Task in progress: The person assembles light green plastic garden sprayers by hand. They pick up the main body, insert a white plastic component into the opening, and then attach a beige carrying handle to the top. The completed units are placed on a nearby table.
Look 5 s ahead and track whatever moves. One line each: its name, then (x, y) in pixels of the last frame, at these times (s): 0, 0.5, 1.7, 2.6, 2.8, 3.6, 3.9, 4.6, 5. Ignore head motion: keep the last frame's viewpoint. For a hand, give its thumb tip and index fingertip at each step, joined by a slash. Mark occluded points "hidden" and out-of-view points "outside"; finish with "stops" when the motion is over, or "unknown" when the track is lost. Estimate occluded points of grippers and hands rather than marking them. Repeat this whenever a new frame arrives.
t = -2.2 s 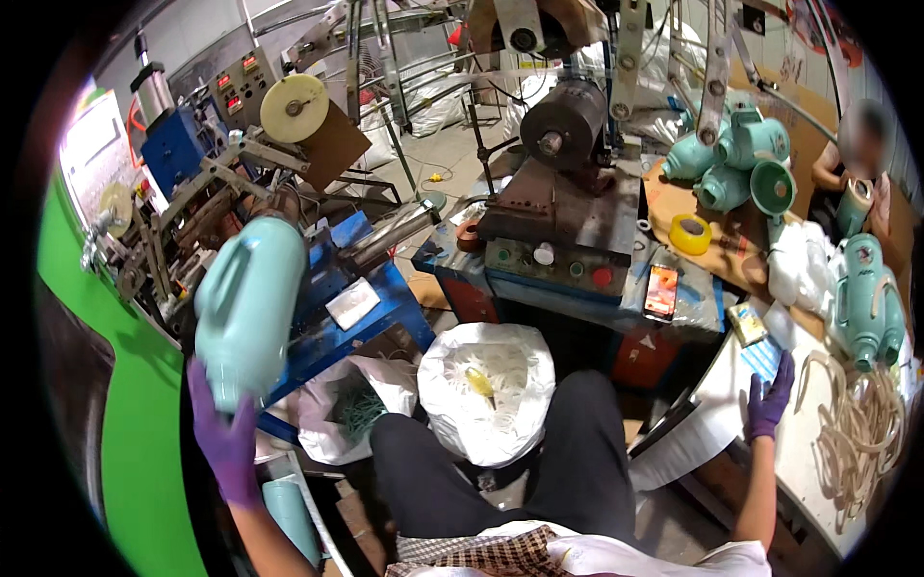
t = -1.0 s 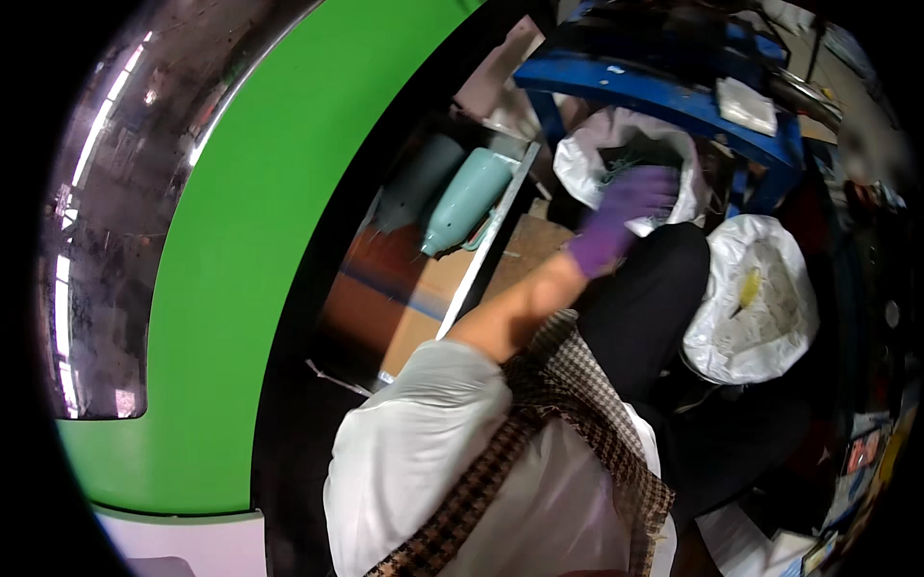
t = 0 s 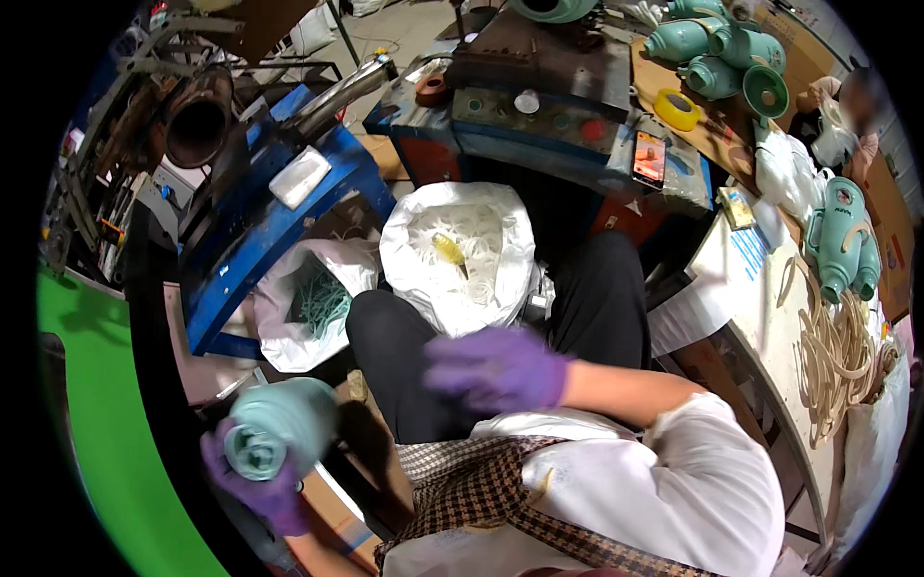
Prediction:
light green plastic body: (282, 426) (348, 386) (314, 401) (316, 366) (314, 366) (398, 324) (393, 332) (402, 336) (368, 366)
small blue and white sticker: hidden hidden hidden hidden hidden hidden (741, 248) (388, 282) (368, 278)
left hand: (282, 447)/(207, 432) (397, 417)/(319, 381) (333, 437)/(256, 426) (372, 399)/(299, 360) (372, 399)/(305, 363) (410, 440)/(463, 433) (429, 441)/(474, 433) (473, 438)/(505, 420) (417, 484)/(335, 439)
right hand: (463, 399)/(432, 375) (389, 425)/(352, 403) (467, 254)/(472, 248) (352, 412)/(349, 403) (361, 413)/(356, 404) (739, 255)/(745, 252) (744, 253)/(749, 253) (390, 277)/(398, 263) (372, 248)/(390, 197)

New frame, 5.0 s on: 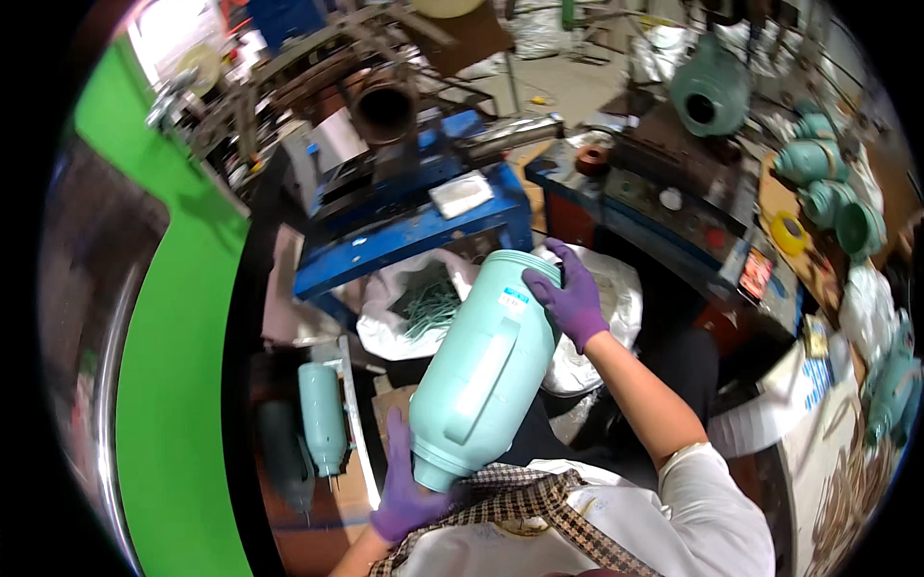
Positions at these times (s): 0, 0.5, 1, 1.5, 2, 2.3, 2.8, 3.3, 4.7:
light green plastic body: (709, 91) (709, 91) (730, 93) (689, 357) (585, 387) (593, 378) (618, 376) (568, 380) hidden
light green plastic body: (487, 368) (379, 159) (406, 96) (551, 128) (551, 128) (551, 128) (551, 128) (551, 128) (405, 90)
beige carrying handle: hidden hidden hidden hidden hidden (882, 412) (659, 204) (517, 369) hidden
left hand: (467, 485)/(421, 416) (382, 233)/(357, 188) (409, 154)/(432, 115) (649, 345)/(625, 221) (585, 273)/(592, 283) (586, 274)/(591, 276) (600, 275)/(626, 255) (557, 277)/(583, 257) (412, 115)/(409, 82)
right hand: (524, 276)/(550, 241) (614, 297)/(620, 252) (723, 151)/(718, 130) (677, 418)/(696, 318) (849, 444)/(857, 449) (874, 452)/(872, 459) (688, 287)/(673, 265) (588, 377)/(575, 355) (869, 401)/(877, 389)

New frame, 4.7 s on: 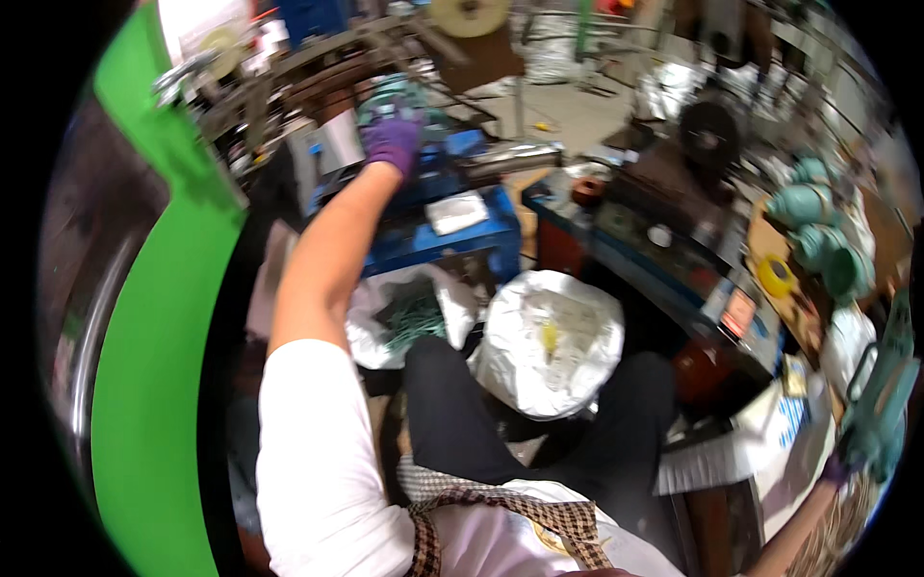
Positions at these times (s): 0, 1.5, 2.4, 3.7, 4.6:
light green plastic body: (881, 411) (834, 485) stops
light green plastic body: (394, 104) (711, 155) hidden (681, 176) (681, 176)
light green plastic body: hidden hidden (271, 428) (371, 399) (379, 404)
yellow-handled knife: (550, 339) (550, 339) (550, 339) (550, 339) (530, 350)
left hand: (394, 130)/(399, 97) (682, 143)/(664, 132) (268, 478)/(284, 484) (446, 442)/(447, 402) (409, 411)/(385, 366)
right hand: (818, 424)/(827, 413) (766, 425)/(784, 416) (744, 374)/(762, 358) (442, 459)/(436, 448) (524, 345)/(524, 340)

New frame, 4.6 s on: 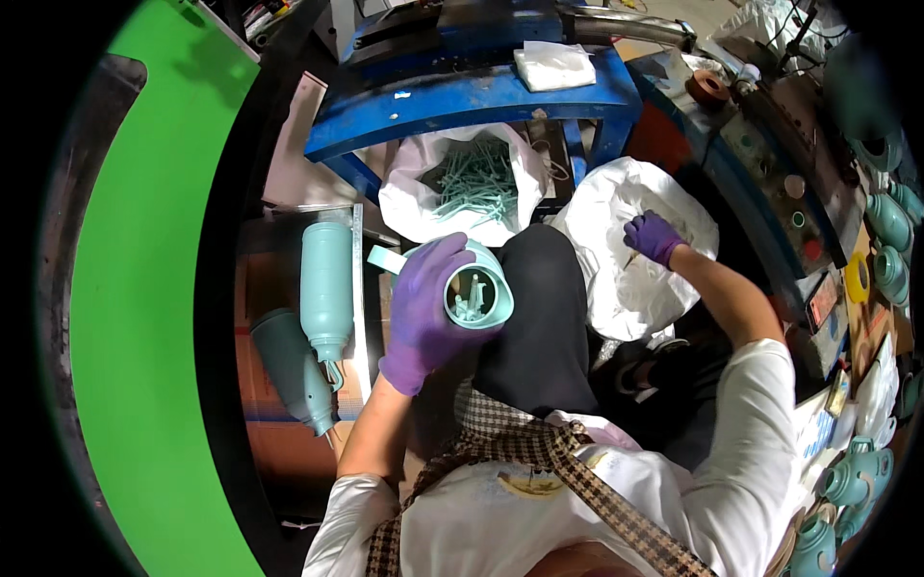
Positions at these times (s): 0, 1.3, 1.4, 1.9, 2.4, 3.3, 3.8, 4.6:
light green plastic body: (455, 281) (490, 240) (480, 214) (415, 242) (458, 291) (525, 281) (525, 281) (573, 285)
yellow-handled knife: (637, 248) (543, 367) (579, 319) (629, 242) (645, 258) stops
white plastic ring: hidden hidden hidden hidden (540, 276) (488, 295) (518, 313) hidden
left hand: (493, 315)/(473, 257) (533, 292)/(519, 252) (504, 241)/(478, 198) (411, 299)/(341, 251) (466, 331)/(422, 267) (535, 322)/(525, 271) (560, 339)/(559, 288) (534, 429)/(569, 433)
right hand: (631, 240)/(633, 233) (537, 335)/(515, 346) (581, 314)/(559, 292) (608, 253)/(632, 253) (554, 332)/(553, 315) (485, 332)/(488, 321) (526, 346)/(520, 333) (800, 455)/(802, 455)

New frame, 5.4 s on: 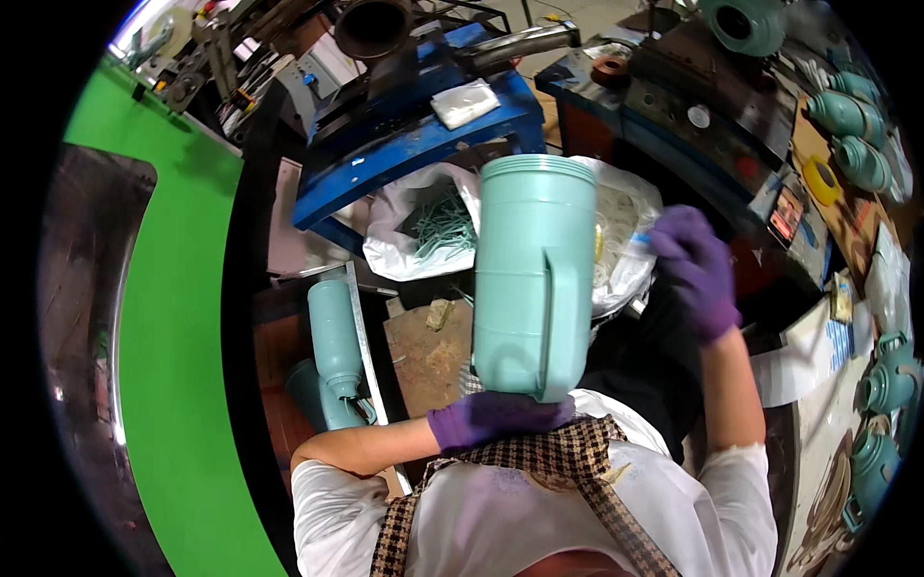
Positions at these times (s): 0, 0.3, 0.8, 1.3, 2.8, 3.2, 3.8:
light green plastic body: (744, 23) (744, 23) (744, 23) (744, 23) (553, 302) stops
light green plastic body: (534, 278) (530, 282) (429, 283) (376, 10) (328, 66) stops
beige carrying handle: hidden hidden hidden hidden (838, 473) hidden (587, 118)
small blue and white sticker: (641, 241) (541, 226) (434, 200) hidden hidden hidden hidden
left hand: (532, 396)/(563, 399) (543, 404)/(577, 397) (426, 386)/(389, 338) (383, 73)/(380, 31) (541, 159)/(561, 165) (539, 177)/(555, 174) (536, 201)/(549, 179)
right hand: (663, 255)/(662, 240) (549, 226)/(561, 216) (504, 176)/(531, 115) (638, 207)/(640, 166) (855, 489)/(852, 483) unknown

